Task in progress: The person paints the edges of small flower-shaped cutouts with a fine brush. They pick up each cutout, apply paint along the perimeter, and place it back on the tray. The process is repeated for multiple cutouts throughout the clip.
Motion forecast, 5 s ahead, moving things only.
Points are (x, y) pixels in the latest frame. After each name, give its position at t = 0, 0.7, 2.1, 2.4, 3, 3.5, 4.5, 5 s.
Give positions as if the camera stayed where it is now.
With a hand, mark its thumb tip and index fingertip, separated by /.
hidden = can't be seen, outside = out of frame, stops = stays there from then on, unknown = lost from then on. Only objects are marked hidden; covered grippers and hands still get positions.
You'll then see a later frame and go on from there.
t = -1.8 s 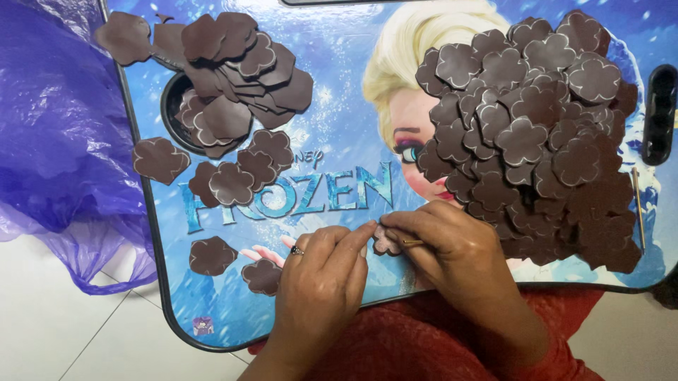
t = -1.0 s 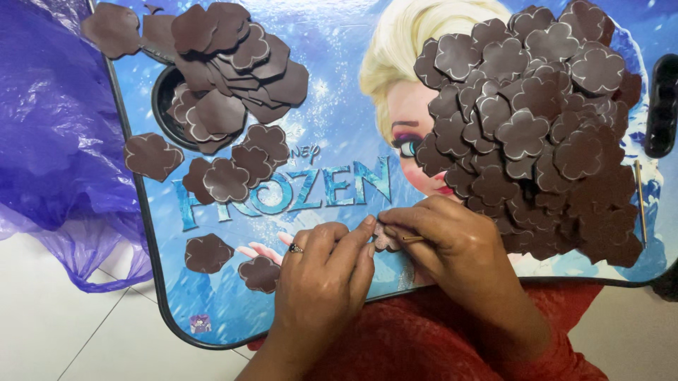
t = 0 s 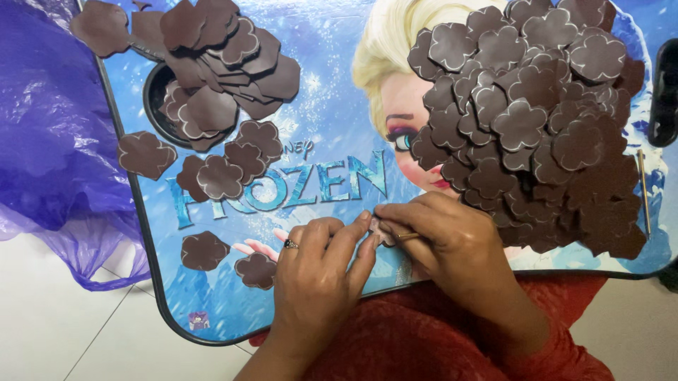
thin gold brush: (408, 235) (422, 243) (432, 244) (442, 244) (427, 243) (453, 254) (412, 252) (422, 238)
small pale pink flower template: (380, 232) (385, 226) (385, 225) (386, 225) (386, 225) (389, 227) stops
left hand: (372, 240)/(365, 217) (372, 238)/(366, 215) (371, 239)/(365, 215) (371, 240)/(365, 215) (364, 248)/(383, 211) (375, 269)/(387, 227) (381, 269)/(384, 247) (382, 268)/(386, 230)
right hand: (389, 229)/(385, 208) (409, 237)/(404, 216) (415, 236)/(404, 213) (420, 228)/(414, 209) (409, 234)/(408, 215) (455, 252)/(434, 235) (397, 241)/(395, 239) (412, 228)/(411, 228)

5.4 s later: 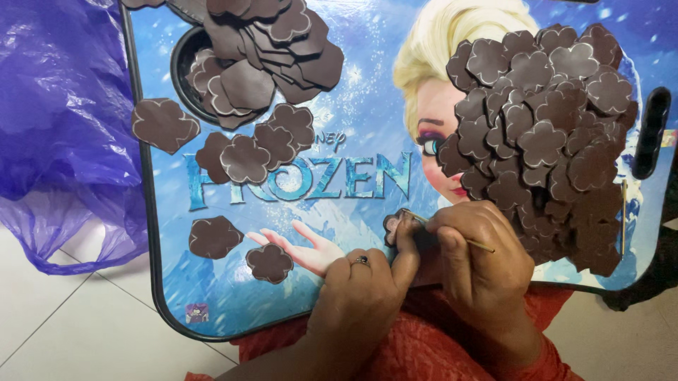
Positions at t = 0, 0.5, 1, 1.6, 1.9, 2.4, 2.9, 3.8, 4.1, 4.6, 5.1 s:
thin gold brush: (451, 233) (456, 241) (461, 242) (454, 250) (467, 252) (454, 259) (446, 265) (442, 264) (442, 270) (444, 273) (427, 269)
left hand: (389, 266)/(398, 225) (388, 264)/(402, 219) (387, 265)/(401, 227) (387, 264)/(403, 223) (383, 262)/(403, 220) (408, 240)/(406, 224) (397, 245)/(407, 219) (384, 247)/(408, 219) (384, 246)/(407, 218) (382, 277)/(383, 261) (382, 289)/(368, 290)
right hand: (442, 221)/(440, 221) (446, 232)/(446, 232) (452, 235)/(454, 235) (445, 241)/(446, 240) (458, 243)/(460, 242) (441, 252)/(443, 250) (429, 257)/(429, 255) (425, 257)/(427, 255) (421, 261)/(422, 255) (434, 268)/(431, 256) (412, 260)/(413, 258)

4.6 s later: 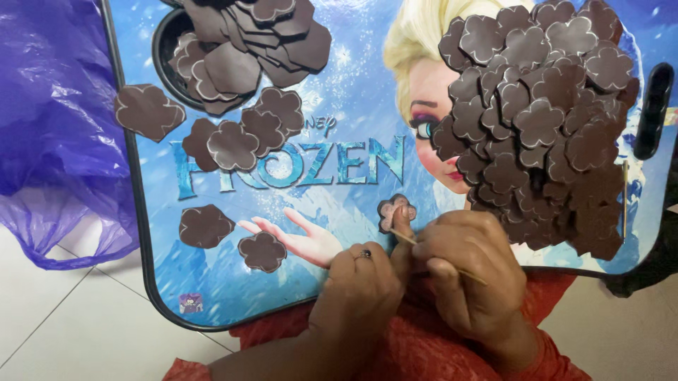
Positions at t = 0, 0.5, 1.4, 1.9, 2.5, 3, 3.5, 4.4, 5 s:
thin gold brush: (439, 257) (422, 254) (425, 243) (423, 243) (418, 245) (465, 228) (452, 225) hidden hidden
small pale pink flower template: (396, 214) (399, 214) (402, 215) (402, 214) (402, 215) (397, 214) (390, 212) (390, 209) (384, 196)
brown flower cutout: (395, 213) (397, 213) (400, 214) (401, 213) (401, 214) (395, 214) (389, 212) (425, 210) (473, 188)
left hand: (379, 266)/(380, 250) (379, 278)/(365, 279) (380, 274)/(367, 275) (380, 275)/(367, 277) (380, 277)/(370, 277) (384, 257)/(394, 216) (382, 249)/(393, 208) (401, 217)/(390, 198) (396, 207)/(398, 196)
right hand: (428, 252)/(425, 241) (407, 245)/(407, 243) (412, 231)/(412, 230) (409, 233)/(409, 231) (408, 236)/(407, 239) (463, 212)/(448, 213) (439, 215)/(440, 217) (430, 228)/(435, 201) (491, 207)/(499, 188)

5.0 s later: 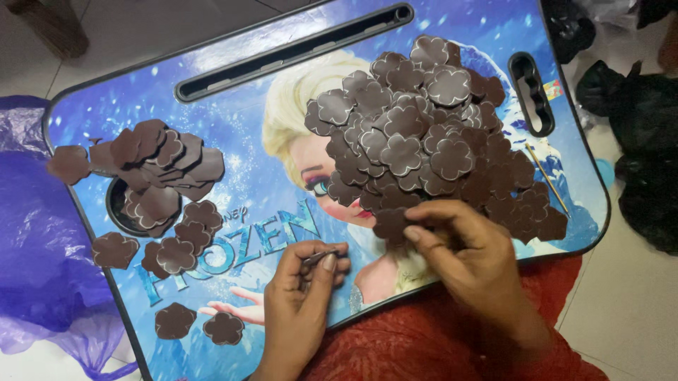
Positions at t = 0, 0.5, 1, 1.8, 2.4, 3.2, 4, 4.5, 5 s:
thin gold brush: hidden hidden hidden hidden hidden hidden hidden (340, 228) (335, 242)
small pale pink flower template: (320, 256) (358, 257) hidden hidden hidden (337, 244) (337, 260) (301, 244) (302, 248)
brown flower cutout: hidden hidden hidden hidden hidden (144, 213) (298, 246) stops
small stack of brown cutouts: (167, 159) (167, 159) (167, 159) (184, 173) (185, 221) (210, 218) stops
left hand: (332, 262)/(334, 251) (355, 266)/(338, 238) (236, 272)/(228, 251) (194, 159)/(163, 118) (179, 235)/(139, 197) (127, 226)/(118, 201) (311, 275)/(273, 233) (309, 271)/(282, 256) (310, 273)/(286, 264)
right hand: (413, 236)/(414, 217) (408, 254)/(408, 223) (333, 266)/(333, 228) (334, 256)/(336, 219) (335, 257)/(337, 220) (342, 257)/(337, 219) (353, 257)/(352, 249) (313, 238)/(317, 229) (313, 245)/(312, 228)

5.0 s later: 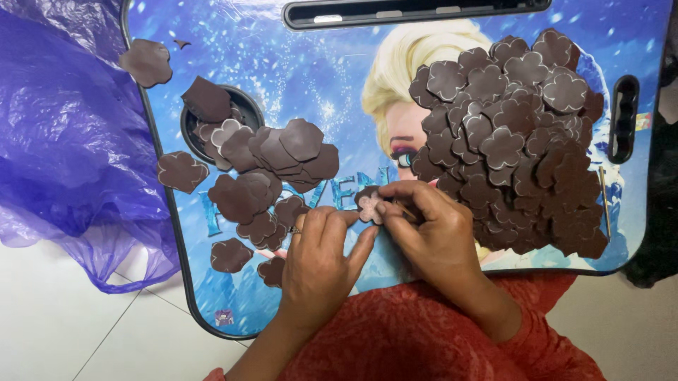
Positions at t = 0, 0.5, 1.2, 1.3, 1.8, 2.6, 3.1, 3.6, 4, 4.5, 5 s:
thin gold brush: (408, 210) (414, 202) (403, 205) (403, 206) (422, 202) (412, 209) (413, 209) (411, 208) (410, 209) (412, 209) (424, 203)
left hand: (372, 232)/(354, 219) (377, 231)/(354, 188) (373, 218)/(354, 190) (372, 218)/(355, 190) (364, 213)/(357, 193) (364, 213)/(357, 193) (364, 215)/(357, 193) (361, 219)/(365, 190) (354, 234)/(375, 198) (361, 234)/(375, 198) (378, 227)/(376, 197)
right hand: (383, 207)/(387, 190) (391, 198)/(391, 182) (381, 197)/(382, 181) (381, 197)/(383, 181) (401, 196)/(402, 179) (388, 213)/(391, 190) (385, 217)/(393, 192) (385, 214)/(393, 190) (386, 214)/(392, 188) (388, 215)/(392, 188) (403, 206)/(403, 187)

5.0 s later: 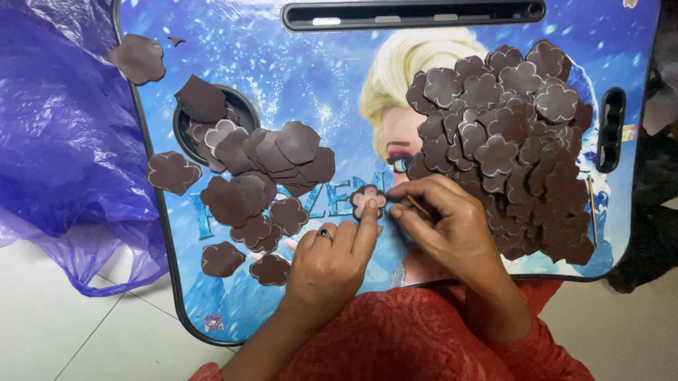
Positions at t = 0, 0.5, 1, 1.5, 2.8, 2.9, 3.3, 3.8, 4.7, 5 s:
thin gold brush: (418, 206) (409, 205) (400, 204) hidden (395, 234) (395, 230) (393, 219) (389, 217) (395, 207) (406, 202)
left hand: (372, 230)/(371, 200) (358, 234)/(372, 200) (357, 237)/(370, 199) (357, 236)/(372, 203) (363, 251)/(359, 248) (362, 249)/(360, 242) (362, 249)/(363, 224) (362, 249)/(360, 227) (363, 246)/(367, 213) (363, 243)/(369, 205)
right hand: (398, 209)/(398, 190) (407, 203)/(398, 190) (389, 209)/(382, 183) (422, 192)/(410, 186) (375, 229)/(378, 224) (375, 226)/(375, 223) (374, 216)/(374, 212) (369, 209)/(366, 207) (378, 201)/(377, 201) (384, 192)/(384, 192)

